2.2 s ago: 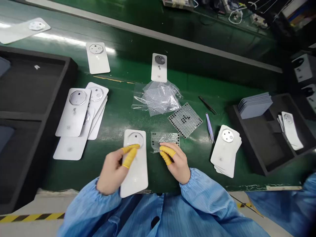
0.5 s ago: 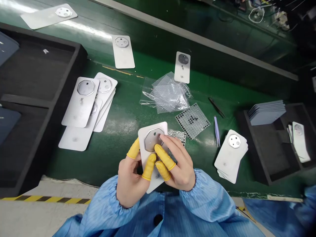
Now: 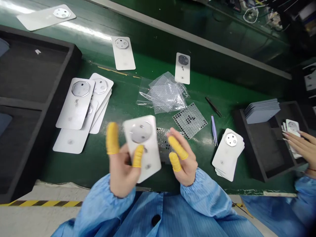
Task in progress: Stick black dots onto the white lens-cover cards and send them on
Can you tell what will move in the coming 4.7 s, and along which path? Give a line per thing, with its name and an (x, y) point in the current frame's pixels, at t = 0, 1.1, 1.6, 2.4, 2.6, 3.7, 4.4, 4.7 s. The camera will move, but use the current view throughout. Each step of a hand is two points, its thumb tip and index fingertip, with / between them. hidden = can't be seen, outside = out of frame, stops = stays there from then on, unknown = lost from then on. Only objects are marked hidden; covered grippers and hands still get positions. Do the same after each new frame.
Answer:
white lens-cover card: (143, 148) (149, 159) (155, 167) (148, 160) (136, 155) (164, 162) (234, 155) (229, 152)
clear sheet of black dots: (169, 145) (175, 151) (172, 157) (169, 156) (179, 156) stops
left hand: (140, 149)/(124, 127) (156, 150)/(156, 144) (163, 156)/(166, 154) (149, 154)/(153, 150) (135, 153)/(130, 132) (164, 155)/(158, 134) (150, 140)/(153, 129) (158, 143)/(156, 131)
right hand: (166, 155)/(165, 139) (170, 150)/(167, 144) (170, 159)/(164, 153) (166, 146)/(163, 145) (169, 147)/(167, 141) (172, 151)/(180, 135) (234, 143)/(242, 136) (219, 97)/(233, 87)

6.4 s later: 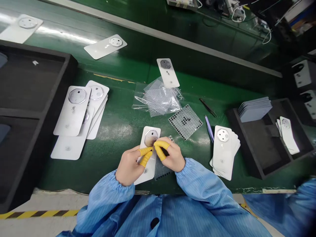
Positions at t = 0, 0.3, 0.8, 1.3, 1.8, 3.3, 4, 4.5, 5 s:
white lens-cover card: (148, 155) (137, 155) (150, 155) (149, 155) (131, 161) (132, 153) (155, 157) (163, 165) (164, 165)
clear sheet of black dots: (164, 158) (162, 159) (162, 159) (162, 159) (164, 153) (169, 150) stops
left hand: (148, 154)/(153, 152) (135, 153)/(127, 135) (149, 159)/(143, 140) (151, 156)/(136, 132) (133, 155)/(132, 145) (128, 154)/(115, 131) (152, 167)/(149, 143) (158, 166)/(149, 135) (159, 167)/(153, 136)
right hand: (157, 148)/(153, 145) (157, 147)/(154, 143) (156, 165)/(149, 149) (155, 162)/(148, 144) (159, 152)/(155, 145) (164, 144)/(161, 140) (153, 170)/(147, 154) (165, 162)/(152, 149) (161, 154)/(153, 149)

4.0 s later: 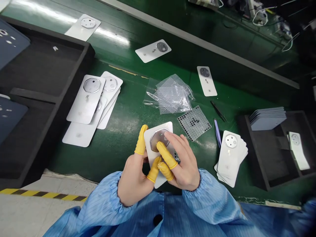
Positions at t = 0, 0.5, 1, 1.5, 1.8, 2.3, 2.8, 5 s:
white lens-cover card: (160, 154) (167, 162) (168, 162) (168, 165) (168, 163) (169, 162) (170, 164) (233, 156)
white lens-cover card: (207, 81) (207, 81) (207, 81) (207, 81) (207, 81) (207, 81) (207, 81) (239, 89)
left hand: (161, 164)/(162, 139) (169, 163)/(162, 131) (168, 164)/(165, 133) (169, 164)/(168, 142) (171, 166)/(168, 139) (169, 170)/(173, 150) (170, 168)/(171, 144) (153, 139)/(149, 129)
right hand: (163, 166)/(158, 150) (178, 160)/(167, 145) (171, 151)/(166, 145) (170, 148)/(168, 146) (171, 150)/(168, 150) (173, 157)/(165, 151) (173, 159)/(165, 150) (246, 81)/(243, 83)

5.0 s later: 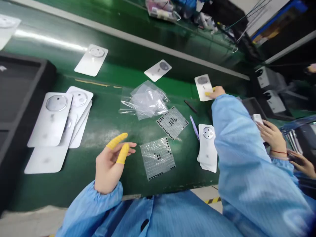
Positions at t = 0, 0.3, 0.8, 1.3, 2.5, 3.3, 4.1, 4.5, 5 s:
white lens-cover card: (204, 88) (131, 140) (134, 165) hidden (142, 159) (96, 165) (139, 161) (142, 164) (140, 165)
clear sheet of black dots: (157, 158) (157, 158) (156, 154) (152, 148) (139, 142) (130, 148) stops
left hand: (130, 147)/(127, 138) (132, 145)/(96, 124) (141, 162)/(141, 157) unknown
right hand: (206, 81)/(205, 83) (152, 161)/(153, 146) (166, 155)/(151, 155) (169, 151)/(153, 149) (151, 152)/(142, 150) (153, 143)/(150, 141) (148, 168)/(141, 155) (149, 167)/(141, 155) (161, 155)/(150, 146)

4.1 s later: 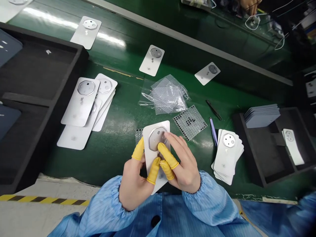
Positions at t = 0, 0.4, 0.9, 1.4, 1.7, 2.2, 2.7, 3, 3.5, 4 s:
white lens-cover card: (158, 156) (160, 160) (160, 161) (160, 158) (161, 161) (161, 160) (163, 163) (165, 164) (165, 164) (164, 168)
left hand: (158, 165)/(155, 147) (162, 165)/(160, 150) (160, 159)/(151, 132) (162, 159)/(151, 133) (165, 162)/(157, 137) (165, 165)/(151, 134) (165, 168)/(151, 136) (164, 169)/(156, 142) (165, 172)/(155, 141) (169, 172)/(158, 136)
right hand: (164, 165)/(159, 151) (165, 164)/(159, 150) (181, 155)/(171, 143) (173, 148)/(170, 142) (170, 146)/(167, 144) (170, 157)/(163, 152) (172, 161)/(163, 151) (177, 168)/(166, 158) (179, 164)/(167, 157) (176, 159)/(165, 152)

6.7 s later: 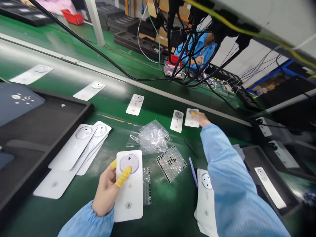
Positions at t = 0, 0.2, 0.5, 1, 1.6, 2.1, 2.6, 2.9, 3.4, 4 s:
white lens-cover card: (129, 186) (129, 190) (125, 187) (105, 189) (79, 208) (103, 205) (80, 200) (113, 206) (122, 203) (94, 197)
white lens-cover card: (192, 118) (179, 119) (174, 116) (164, 111) (75, 147) stops
white lens-cover card: (177, 121) (178, 124) (174, 121) (165, 113) (79, 148) hidden hidden hidden hidden hidden
clear sheet of black dots: (141, 186) (141, 186) (141, 186) (141, 186) (141, 186) (141, 186) (135, 182) (134, 190) (140, 185) (134, 190)
left hand: (135, 169)/(130, 159) (133, 174)/(128, 162) (123, 173)/(122, 162) (105, 175)/(104, 162) (73, 195)/(74, 175) (106, 193)/(108, 178) (88, 187)/(82, 171) (122, 188)/(124, 185) (129, 190)/(134, 182) (97, 183)/(80, 161)
right hand: (191, 112)/(193, 113) (180, 112)/(183, 112) unknown

